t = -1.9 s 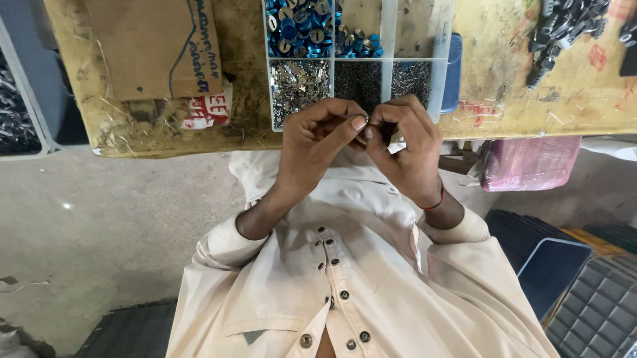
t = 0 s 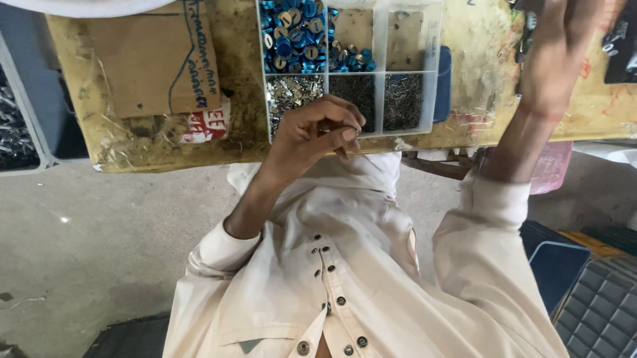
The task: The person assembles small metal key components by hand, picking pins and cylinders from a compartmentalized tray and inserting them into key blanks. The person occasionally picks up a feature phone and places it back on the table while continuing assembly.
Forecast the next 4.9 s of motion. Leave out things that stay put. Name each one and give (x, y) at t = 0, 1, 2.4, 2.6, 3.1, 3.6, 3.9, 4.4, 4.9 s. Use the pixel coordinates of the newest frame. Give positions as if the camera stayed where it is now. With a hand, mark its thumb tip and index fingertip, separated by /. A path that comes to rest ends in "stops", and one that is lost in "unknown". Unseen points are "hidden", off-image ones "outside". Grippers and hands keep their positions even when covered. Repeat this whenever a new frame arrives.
metal lock cylinder: hidden (368, 152) (372, 126) (367, 131) (376, 131) (371, 138) (370, 141) (359, 143) (362, 145)
bunch of black-headed keys: hidden (386, 151) (476, 76) stops
left hand: (351, 131)/(356, 126) (355, 151)/(361, 143) (346, 135)/(353, 136) (349, 136)/(354, 136) (346, 134)/(354, 137) (353, 143)/(359, 140) (352, 145)/(356, 144) (352, 146)/(353, 146) (349, 148)/(347, 145)
right hand: (543, 38)/(562, 2) (378, 154)/(382, 136) (377, 133)/(372, 110) (367, 140)/(368, 123) (372, 135)/(379, 122) (365, 139)/(376, 127) (371, 137)/(373, 126) (372, 144)/(362, 134) (368, 142)/(365, 134)

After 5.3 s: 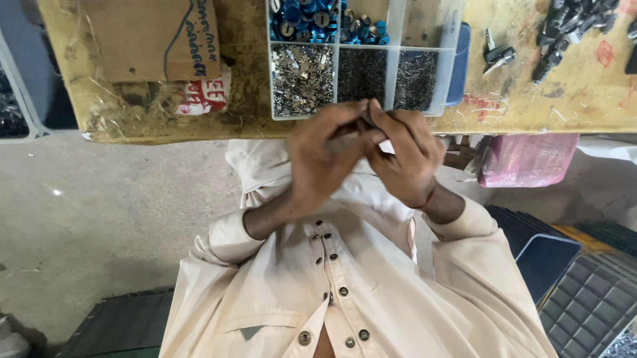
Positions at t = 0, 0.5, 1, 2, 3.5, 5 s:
metal lock cylinder: (367, 115) (368, 108) (368, 101) (359, 115) hidden hidden
bunch of black-headed keys: (498, 56) (498, 56) (498, 56) (498, 56) (407, 113) (384, 154)
blue lock cap: hidden hidden hidden (373, 108) (375, 119) (372, 148)
left hand: (371, 129)/(365, 108) (342, 94)/(342, 87) (358, 114)/(363, 109) (345, 131)/(355, 121) (347, 126)/(372, 103) (364, 165)/(369, 129)
right hand: (369, 128)/(374, 105) (373, 12)/(377, 6) (393, 74)/(385, 70) (382, 113)/(371, 96) (411, 116)/(424, 98) (387, 169)/(373, 129)

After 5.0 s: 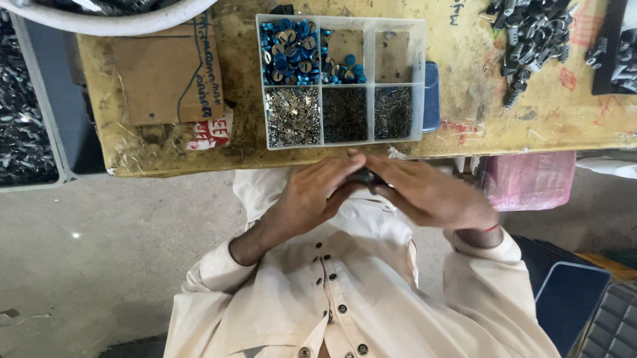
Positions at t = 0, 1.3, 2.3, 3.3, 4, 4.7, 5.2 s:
tiny metal shutter plate: hidden hidden (323, 132) (358, 146) (351, 145) (359, 149) (358, 149)
left hand: (357, 191)/(357, 157) (286, 142)/(293, 131) (317, 136)/(318, 126) (347, 150)/(350, 133) (342, 148)/(347, 140) (352, 151)/(356, 145) (349, 151)/(353, 146)
right hand: (379, 194)/(362, 158) (351, 128)/(353, 121) (354, 128)/(355, 121) (366, 143)/(356, 144) (371, 132)/(369, 126) (395, 135)/(401, 129) (362, 154)/(369, 144)

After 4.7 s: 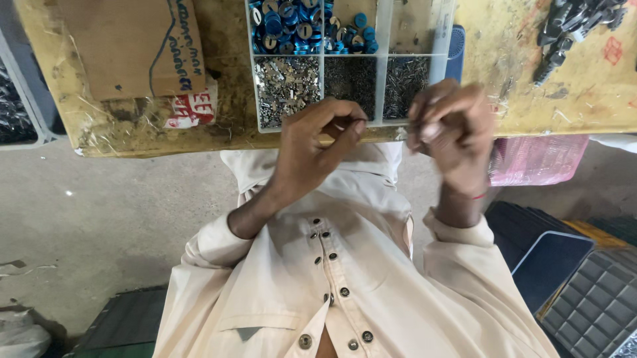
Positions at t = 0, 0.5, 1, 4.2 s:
tiny metal shutter plate: (365, 122) (365, 124) (396, 115) (331, 122)
left hand: (357, 124)/(362, 117) (354, 126)/(359, 120) (387, 117)/(390, 113) (326, 121)/(328, 120)
right hand: (408, 109)/(416, 103) (369, 128)/(377, 118) (395, 115)/(412, 106) unknown

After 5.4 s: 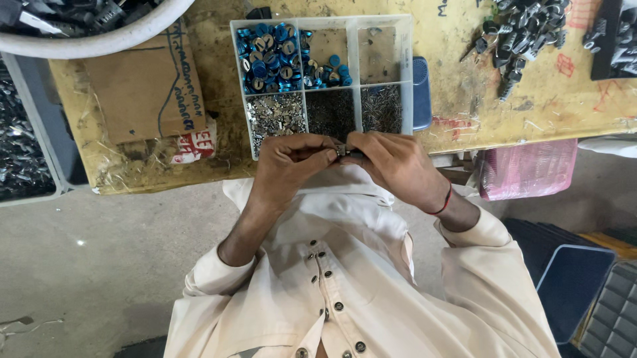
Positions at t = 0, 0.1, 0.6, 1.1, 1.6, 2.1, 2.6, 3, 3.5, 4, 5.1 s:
metal lock cylinder: (341, 150) (338, 147) (336, 142) (335, 135) (345, 120) (381, 115) (395, 109) (415, 104) (403, 112) (408, 110) (394, 120)
bunch of black-headed keys: (356, 153) (352, 153) (460, 62) (459, 75) stops
tiny metal shutter plate: hidden hidden hidden hidden hidden hidden (379, 109) (382, 109) (380, 113) (378, 113) (359, 130)
left hand: (329, 153)/(334, 142) (325, 152)/(329, 141) (324, 145)/(329, 135) (327, 136)/(335, 134) (335, 123)/(343, 116) (373, 118)/(378, 108) (371, 111)/(377, 110) (375, 113)/(380, 112) (373, 117)/(377, 115) (372, 116)/(375, 112) (352, 131)/(358, 127)
right hand: (350, 159)/(353, 143) (362, 160)/(355, 147) (444, 98)/(445, 74) (350, 140)/(348, 121) (396, 103)/(342, 103) (409, 102)/(363, 93) (408, 109)/(390, 97) (432, 104)/(411, 93) (413, 113)/(405, 109) (418, 111)/(413, 104) (401, 118)/(394, 108)

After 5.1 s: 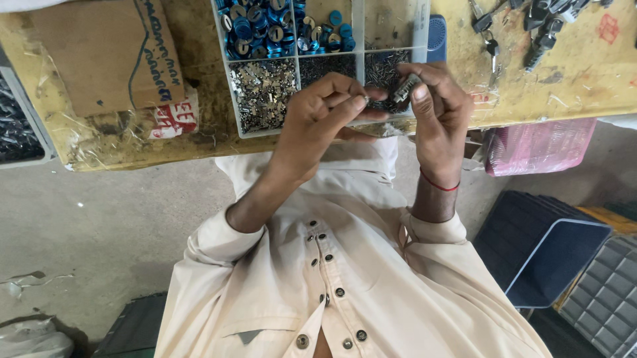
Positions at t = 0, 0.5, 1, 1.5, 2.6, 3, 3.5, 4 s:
metal lock cylinder: (406, 88) (338, 98) (322, 95) (322, 95) (322, 95) (322, 95) (328, 95) (345, 99)
tiny metal shutter plate: (365, 98) (291, 109) (310, 115) (334, 124) (359, 116) (341, 127) (320, 111) (341, 109)
left hand: (358, 99)/(365, 96) (283, 109)/(292, 105) (300, 115)/(305, 112) (326, 125)/(332, 122) (348, 119)/(355, 115) (333, 127)/(337, 127) (315, 113)/(322, 114) (333, 114)/(342, 112)
right hand: (414, 85)/(407, 73) (345, 91)/(347, 81) (348, 81)/(344, 68) (411, 85)/(412, 76) (366, 120)/(373, 116) (360, 122)/(367, 98) (343, 94)/(342, 81) (357, 104)/(348, 91)

